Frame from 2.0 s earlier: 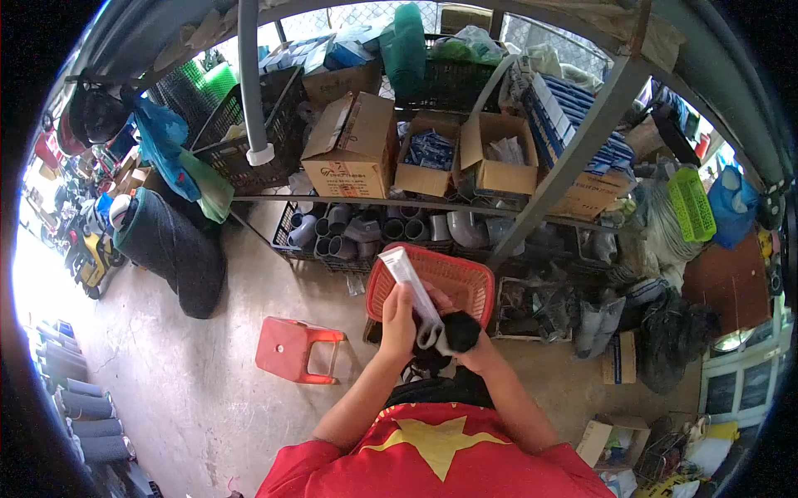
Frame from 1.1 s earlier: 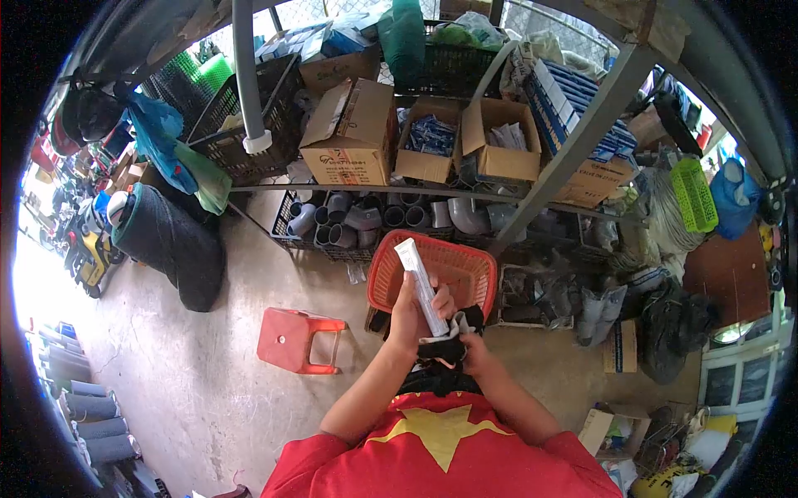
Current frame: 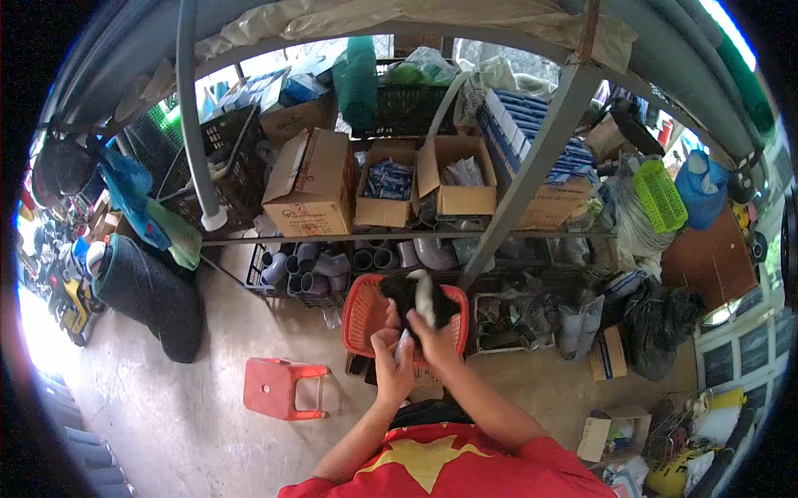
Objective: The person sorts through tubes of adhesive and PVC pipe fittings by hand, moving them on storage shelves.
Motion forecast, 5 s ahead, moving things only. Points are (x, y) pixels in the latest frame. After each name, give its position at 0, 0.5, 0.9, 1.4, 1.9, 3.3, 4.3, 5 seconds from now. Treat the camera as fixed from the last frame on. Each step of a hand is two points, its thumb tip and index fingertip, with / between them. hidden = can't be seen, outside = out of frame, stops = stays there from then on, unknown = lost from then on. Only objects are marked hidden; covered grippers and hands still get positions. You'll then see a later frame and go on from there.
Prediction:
black cloth with grey trim: (420, 300) (488, 265) (546, 246) (574, 287) (570, 290) (552, 253) (422, 300) (458, 317)
white adhesive tube: (403, 345) (453, 297) (437, 236) (466, 156) hidden hidden hidden hidden
white adhesive tube: hidden hidden hidden hidden hidden (465, 163) (398, 325) (435, 349)
left hand: (407, 340)/(395, 333) (439, 314)/(436, 309) (437, 253)/(438, 252) (474, 170)/(461, 165) (453, 183)/(448, 177) (447, 136)/(447, 135) (414, 343)/(410, 334) (424, 380)/(417, 381)
right hand: (413, 311)/(412, 298) (468, 259)/(461, 264) (545, 235)/(543, 236) (584, 272)/(578, 275) (571, 281)/(569, 283) (568, 246)/(546, 237) (411, 302)/(413, 281) (453, 294)/(455, 287)

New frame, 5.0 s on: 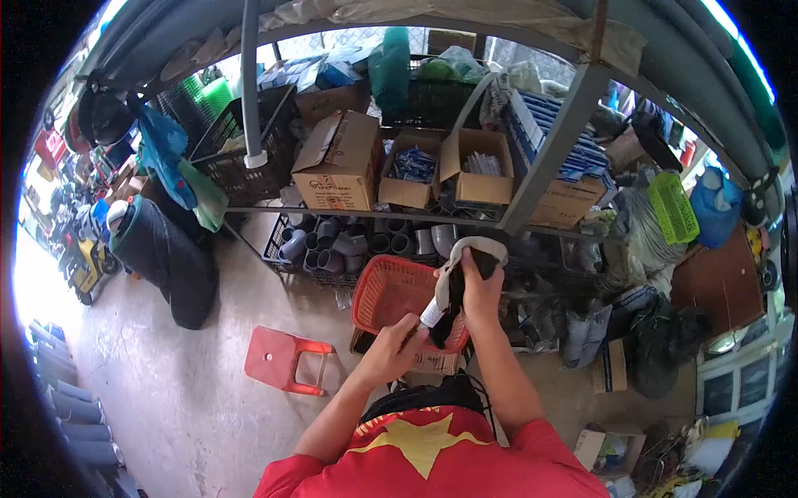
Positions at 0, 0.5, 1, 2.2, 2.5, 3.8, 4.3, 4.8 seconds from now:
black cloth with grey trim: (464, 278) (449, 311) (483, 284) (508, 283) (468, 313) (487, 294) (458, 297) (437, 310)
white adhesive tube: (439, 304) (470, 283) (456, 314) (450, 317) (472, 292) (429, 294) (450, 292) (437, 287)
left hand: (425, 332)/(419, 335) (430, 333)/(437, 335) (430, 336)/(439, 352) (425, 336)/(424, 330) (441, 325)/(437, 316) (409, 317)/(401, 315) (432, 327)/(423, 323) (416, 325)/(412, 328)
right hand: (461, 252)/(463, 250) (429, 315)/(438, 302) (496, 269)/(493, 266) (526, 266)/(519, 264) (496, 304)/(473, 272) (505, 311)/(498, 280) (440, 314)/(457, 287) (427, 316)/(422, 300)

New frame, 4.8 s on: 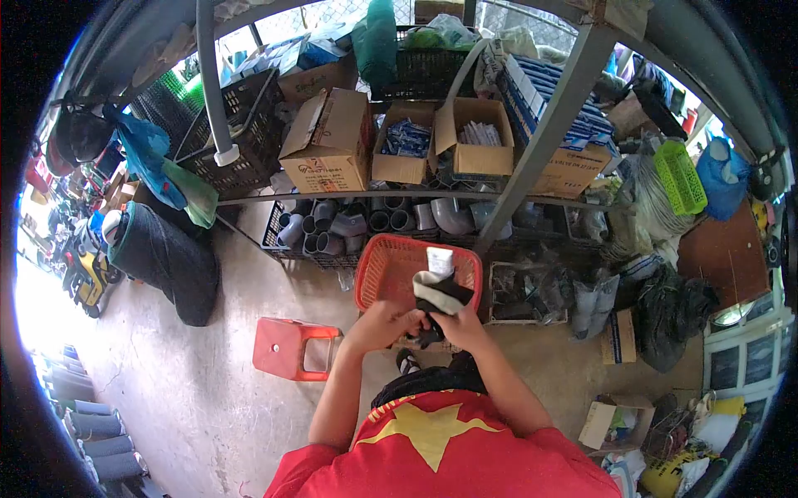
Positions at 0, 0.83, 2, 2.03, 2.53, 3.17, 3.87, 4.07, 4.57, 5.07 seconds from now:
black cloth with grey trim: (439, 299) (495, 279) (545, 242) (550, 241) (563, 249) (571, 244) (579, 263) (577, 266) (564, 257) (509, 212)
white adhesive tube: (438, 274) (466, 260) (475, 108) (475, 109) hidden hidden hidden hidden hidden hidden
white adhesive tube: hidden hidden hidden hidden hidden hidden hidden hidden (478, 90) (496, 172)
left hand: (418, 316)/(414, 317) (451, 256)/(452, 247) (480, 116)/(470, 111) (482, 118)/(471, 113) (468, 136)/(455, 128) (475, 121)/(470, 118) (486, 125)/(473, 132) (483, 126)/(472, 130) (477, 92)/(473, 91) (491, 179)/(481, 171)
right hand: (429, 306)/(422, 290) (497, 273)/(483, 276) (548, 242)/(544, 244) (553, 240)/(548, 242) (568, 251)/(565, 252) (574, 249)/(571, 249) (583, 262)/(581, 261) (579, 268)/(578, 265) (567, 263)/(564, 256) (504, 210)/(499, 204)

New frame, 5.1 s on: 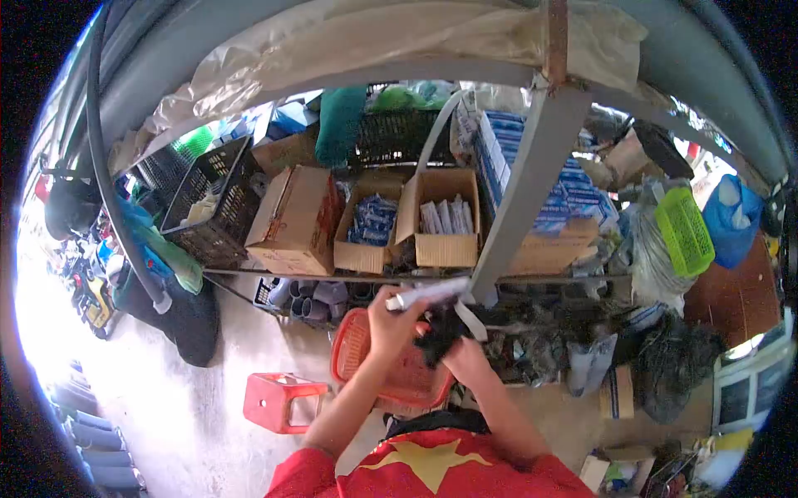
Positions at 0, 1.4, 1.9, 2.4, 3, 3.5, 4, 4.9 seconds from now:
black cloth with grey trim: (449, 331) (393, 412) (402, 427) (409, 424) (365, 443) (348, 449) (399, 447) (353, 438)
white adhesive tube: (429, 294) (373, 422) (386, 432) (387, 433) (399, 407) (332, 430) (355, 431) (366, 427)
left hand: (422, 303)/(411, 293) (347, 454)/(341, 450) (357, 467)/(350, 464) (354, 468)/(350, 467) (359, 458)/(364, 462) (314, 442)/(321, 428) (301, 433)/(301, 428) (354, 437)/(354, 424)
right hand: (441, 331)/(439, 321) (393, 397)/(380, 404) (410, 407)/(398, 419) (428, 401)/(408, 419) (365, 436)/(362, 419) (350, 442)/(345, 432) (388, 446)/(390, 433) (353, 441)/(356, 423)

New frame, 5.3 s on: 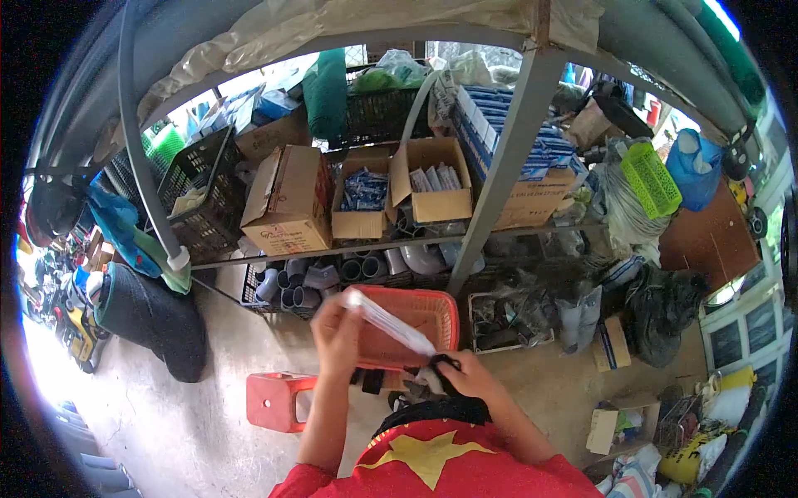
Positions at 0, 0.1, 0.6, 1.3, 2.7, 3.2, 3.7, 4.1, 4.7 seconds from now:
black cloth with grey trim: (436, 372) (465, 362) (526, 330) (549, 326) (396, 320) (369, 393) (404, 379) (402, 349) (440, 384)
white adhesive tube: (389, 324) (350, 277) (409, 157) (416, 180) hidden hidden hidden hidden hidden
white adhesive tube: hidden hidden hidden hidden (440, 305) (414, 366) (387, 352) (409, 381) (410, 381)
left hand: (352, 306)/(352, 297) (328, 269)/(329, 264) (403, 131)/(400, 127) (442, 171)/(439, 166) (446, 329)/(444, 315) (401, 373)/(397, 367) (377, 370)/(371, 359) (409, 401)/(397, 374) (397, 401)/(391, 385)
right hand: (439, 365)/(436, 357) (468, 354)/(466, 350) (535, 317)/(536, 319) (554, 313)/(554, 312) (452, 299)/(430, 288) (407, 369)/(389, 358) (429, 362)/(409, 347) (434, 340)/(439, 323) (429, 378)/(431, 356)

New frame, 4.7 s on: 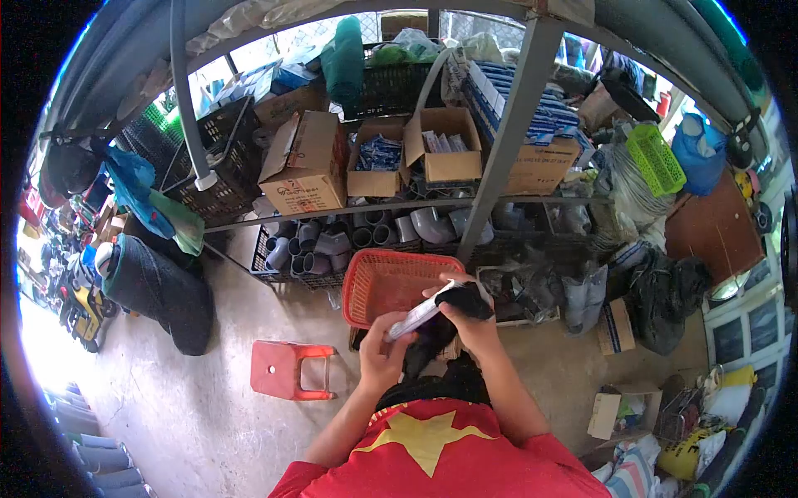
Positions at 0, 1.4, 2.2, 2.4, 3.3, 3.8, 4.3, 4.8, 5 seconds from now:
black cloth with grey trim: (451, 311) (471, 308) (447, 319) (420, 312) (424, 293) (408, 307) (414, 299) (418, 326) (427, 317)
white adhesive tube: (421, 312) (407, 314) (428, 306) (424, 298) (435, 298) (432, 297) (442, 299) (395, 300) (392, 299)
left hand: (407, 335)/(402, 316) (383, 334)/(378, 311) (415, 340)/(413, 316) (409, 336)/(408, 307) (427, 327)/(415, 307) (424, 331)/(409, 316) (419, 347)/(406, 343) (405, 302)/(408, 291) (397, 292)/(403, 281)
right hand: (441, 304)/(444, 281) (454, 318)/(458, 290) (446, 311)/(446, 285) (414, 325)/(421, 298) (443, 274)/(453, 261) (419, 312)/(403, 315) (422, 312)/(430, 296) (410, 311)/(415, 298) (416, 321)/(419, 296)

